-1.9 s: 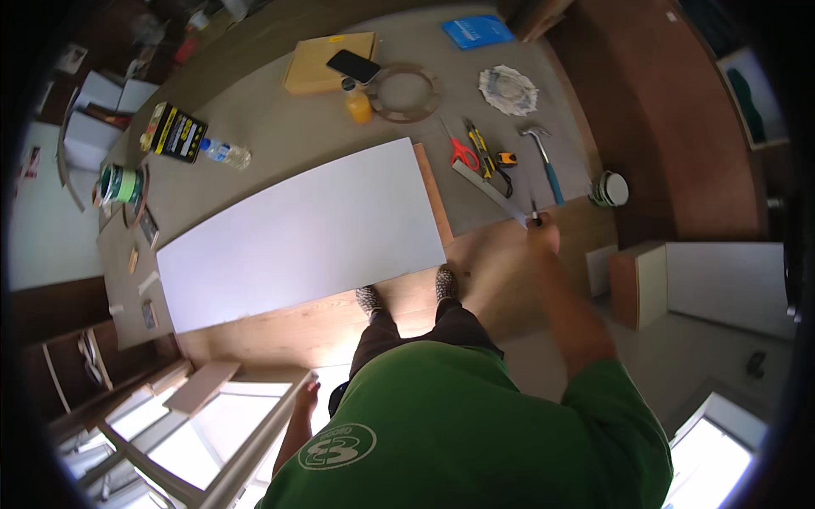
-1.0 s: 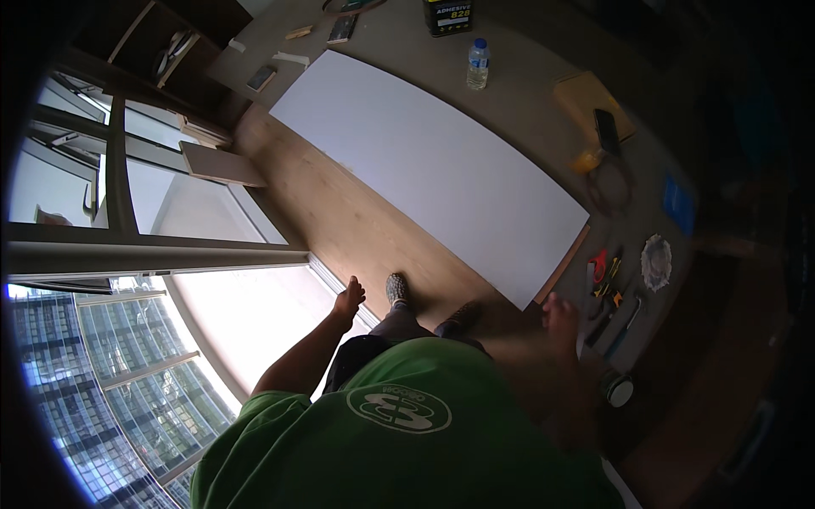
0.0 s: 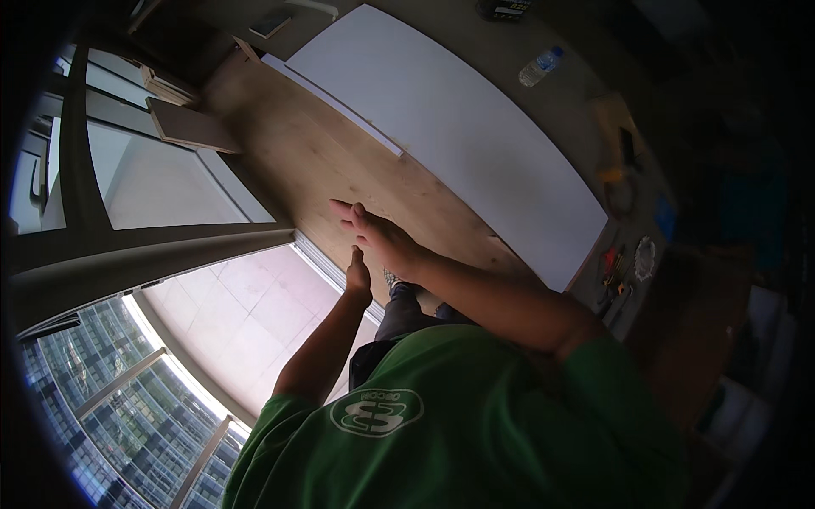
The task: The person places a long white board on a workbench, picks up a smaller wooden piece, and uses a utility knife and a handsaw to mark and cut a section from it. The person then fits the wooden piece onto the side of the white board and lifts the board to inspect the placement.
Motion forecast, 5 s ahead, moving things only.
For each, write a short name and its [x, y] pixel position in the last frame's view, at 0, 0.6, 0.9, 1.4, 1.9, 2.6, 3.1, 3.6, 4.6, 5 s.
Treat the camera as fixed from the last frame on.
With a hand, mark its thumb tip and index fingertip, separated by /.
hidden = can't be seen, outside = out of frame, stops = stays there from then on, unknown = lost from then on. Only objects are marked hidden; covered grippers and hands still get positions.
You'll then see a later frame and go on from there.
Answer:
left hand: [361, 242]/[364, 240] [437, 228]/[445, 205] [542, 256]/[545, 230] [290, 127]/[270, 142] [491, 170]/[492, 146] [289, 48]/[273, 37] [284, 45]/[268, 38] [397, 125]/[399, 97] [379, 125]/[363, 102] [462, 238]/[464, 204]
right hand: [359, 202]/[339, 210] [524, 192]/[531, 179] [515, 125]/[522, 113] [497, 121]/[506, 103] [508, 124]/[511, 109] [513, 128]/[521, 114] [512, 128]/[520, 114] [509, 125]/[515, 111] [502, 126]/[509, 112] [504, 122]/[509, 108]

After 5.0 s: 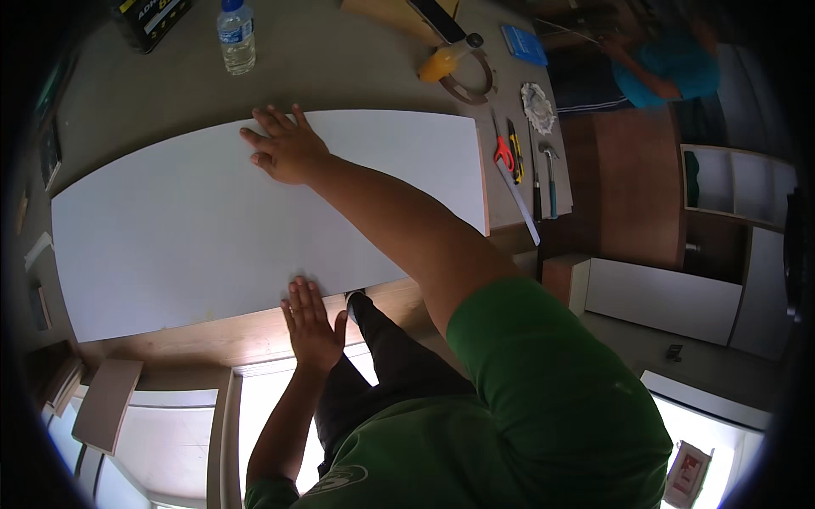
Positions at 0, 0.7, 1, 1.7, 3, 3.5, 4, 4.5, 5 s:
left hand: [342, 312]/[309, 283] [366, 336]/[370, 308] [347, 310]/[348, 273] [446, 278]/[465, 254] [238, 393]/[251, 352] [167, 386]/[176, 372] [75, 335]/[87, 335] [139, 286]/[144, 303] [271, 264]/[263, 270]
right hand: [252, 156]/[244, 130] [382, 272]/[384, 240] [484, 287]/[488, 284] [481, 316]/[479, 314] [215, 444]/[178, 416] [437, 320]/[426, 296] [480, 336]/[482, 324] [484, 323]/[484, 316] [503, 292]/[496, 290]

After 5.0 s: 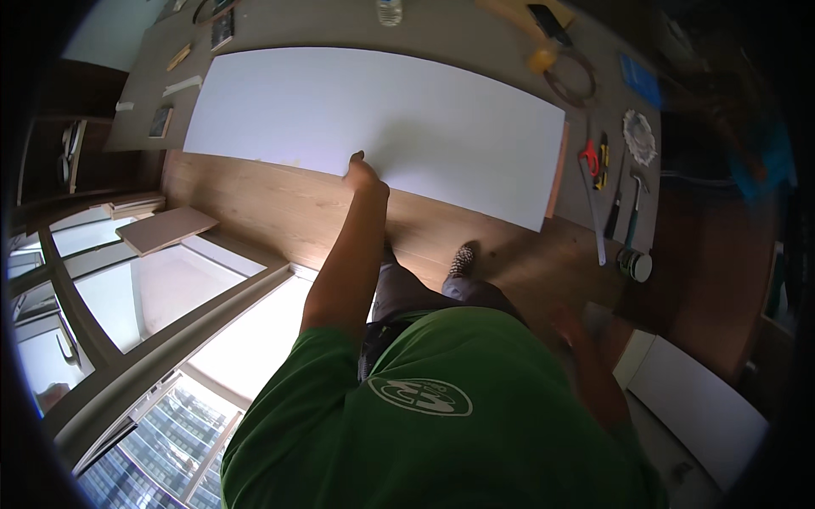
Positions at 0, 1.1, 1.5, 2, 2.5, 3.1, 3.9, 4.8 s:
left hand: [364, 152]/[357, 161] [559, 260]/[551, 266] [554, 227]/[543, 238] [349, 315]/[335, 311] unknown
right hand: [557, 307]/[552, 303] [600, 252]/[576, 242] [561, 259]/[556, 239] [523, 227]/[524, 222] [527, 228]/[528, 228] [525, 229]/[525, 228] [525, 227]/[527, 228] [538, 268]/[537, 264]

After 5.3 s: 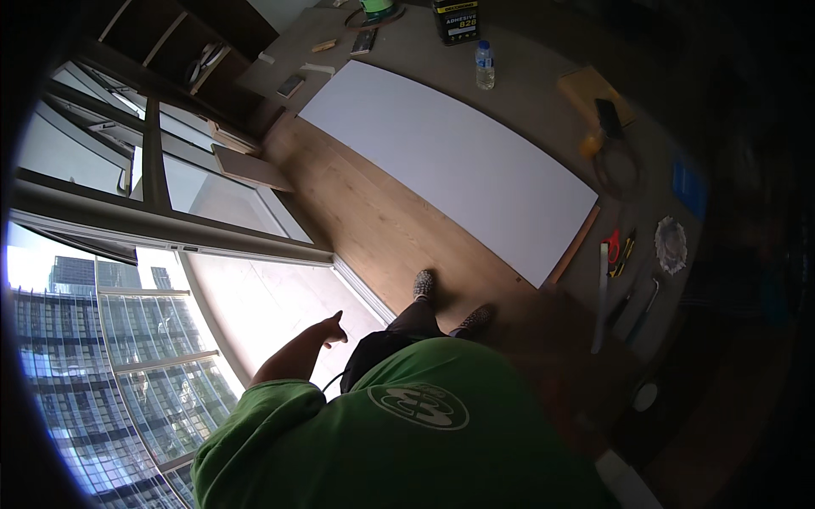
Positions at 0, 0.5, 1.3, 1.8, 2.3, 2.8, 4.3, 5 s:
long white laminated board: [448, 163] [448, 163] [448, 163] [448, 163] [448, 163] [448, 163] [417, 172] [408, 67]
left hand: [345, 335]/[337, 313] [353, 319]/[351, 308] [363, 310]/[357, 297] [356, 308]/[348, 303] [362, 281]/[357, 285] [351, 167]/[354, 176] [370, 164]/[373, 172] [297, 59]/[317, 59]
right hand: [539, 370]/[533, 373] [548, 363]/[544, 365] [540, 376]/[533, 378] [540, 363]/[533, 366] [543, 323]/[537, 330] [510, 190]/[517, 186] [474, 125]/[493, 136] [481, 3]/[505, 29]

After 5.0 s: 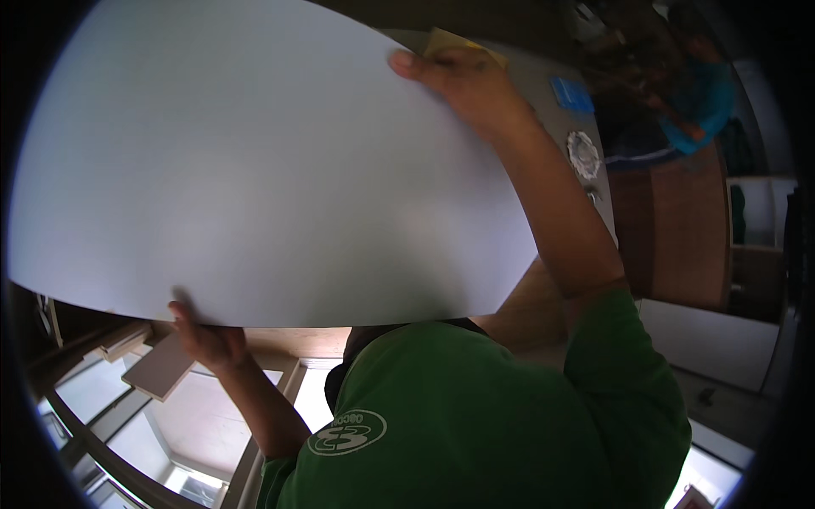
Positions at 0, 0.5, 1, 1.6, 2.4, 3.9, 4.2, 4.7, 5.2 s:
long white laminated board: [267, 172] [341, 80] [372, 16] [445, 171] [370, 209] [302, 251] [314, 251] [327, 259] [336, 254]
small wooden piece: hidden hidden hidden hidden [106, 218] [106, 218] [106, 218] [143, 178] [131, 179]
right hand: [396, 68]/[420, 84] [712, 96]/[656, 62] [556, 213]/[520, 183] [414, 227]/[405, 208] [457, 315]/[455, 304] [435, 229]/[437, 201] [436, 227]/[443, 184] [435, 246]/[433, 197] [420, 228]/[426, 186]

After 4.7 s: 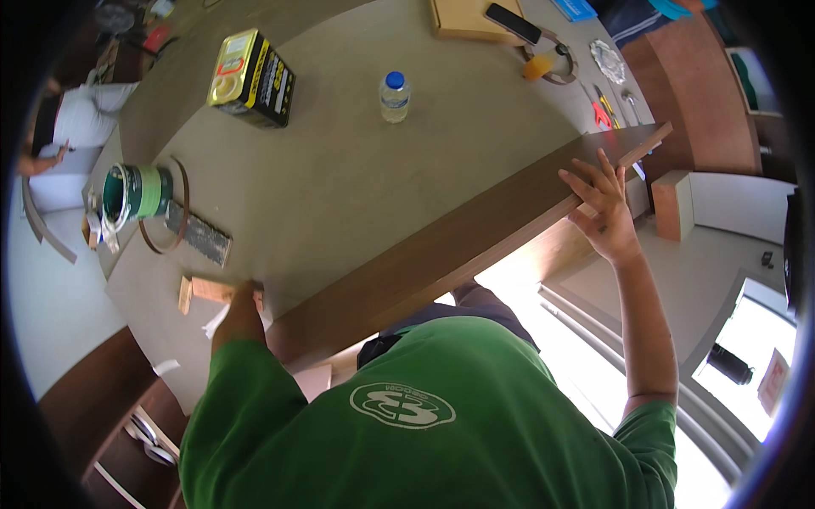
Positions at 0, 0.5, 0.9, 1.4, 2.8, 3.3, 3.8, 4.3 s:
long white laminated board: [446, 252] [475, 249] [553, 227] [602, 196] [606, 150] [597, 158] [595, 154] [589, 157]
small wooden piece: [227, 293] [234, 314] [562, 198] [705, 160] [650, 170] [658, 162] stops
left hand: [260, 288]/[250, 291] [207, 285]/[212, 293] [376, 290]/[300, 230] [605, 224]/[571, 164] [604, 164]/[595, 152] [592, 170]/[588, 160] [592, 162]/[587, 153] [586, 169]/[581, 161]
right hand: [576, 214]/[565, 174] [563, 206]/[559, 167] [574, 192]/[567, 157] [606, 193]/[580, 166] [595, 172]/[590, 166] [580, 153]/[579, 143] [573, 178]/[580, 161] [572, 178]/[581, 159]

